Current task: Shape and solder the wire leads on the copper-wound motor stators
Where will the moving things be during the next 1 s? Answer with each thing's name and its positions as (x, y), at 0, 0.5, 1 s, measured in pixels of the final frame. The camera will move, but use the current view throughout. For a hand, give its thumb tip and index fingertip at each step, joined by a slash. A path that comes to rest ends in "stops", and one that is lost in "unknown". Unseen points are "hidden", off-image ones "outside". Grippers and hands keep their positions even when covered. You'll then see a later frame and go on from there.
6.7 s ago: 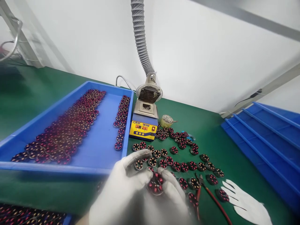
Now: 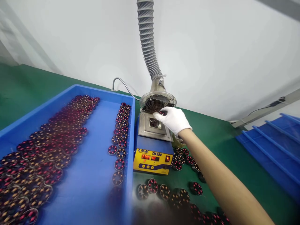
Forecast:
red copper-wound motor stator: (163, 114) (189, 123) outside
right hand: (155, 113)/(159, 113) (195, 129)/(187, 114) unknown

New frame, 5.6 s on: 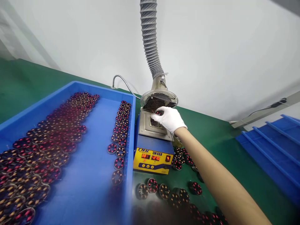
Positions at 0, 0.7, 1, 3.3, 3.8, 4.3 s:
red copper-wound motor stator: (159, 113) (196, 129) hidden (155, 115) (198, 147) hidden
right hand: (152, 115)/(155, 112) (200, 135)/(192, 118) unknown

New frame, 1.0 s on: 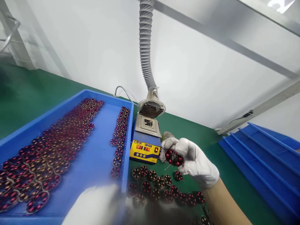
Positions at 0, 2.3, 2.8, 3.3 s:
red copper-wound motor stator: (174, 157) (148, 117) (165, 129) (175, 170)
right hand: (180, 172)/(181, 155) (142, 116)/(144, 116) (171, 132)/(166, 122) (185, 186)/(181, 166)

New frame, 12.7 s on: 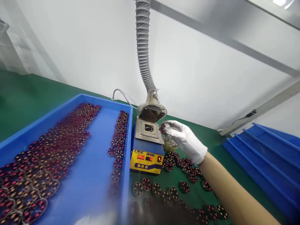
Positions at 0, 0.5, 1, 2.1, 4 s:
red copper-wound motor stator: (165, 129) (177, 207) outside outside hidden
right hand: (166, 130)/(165, 123) (191, 210)/(172, 186) outside outside outside

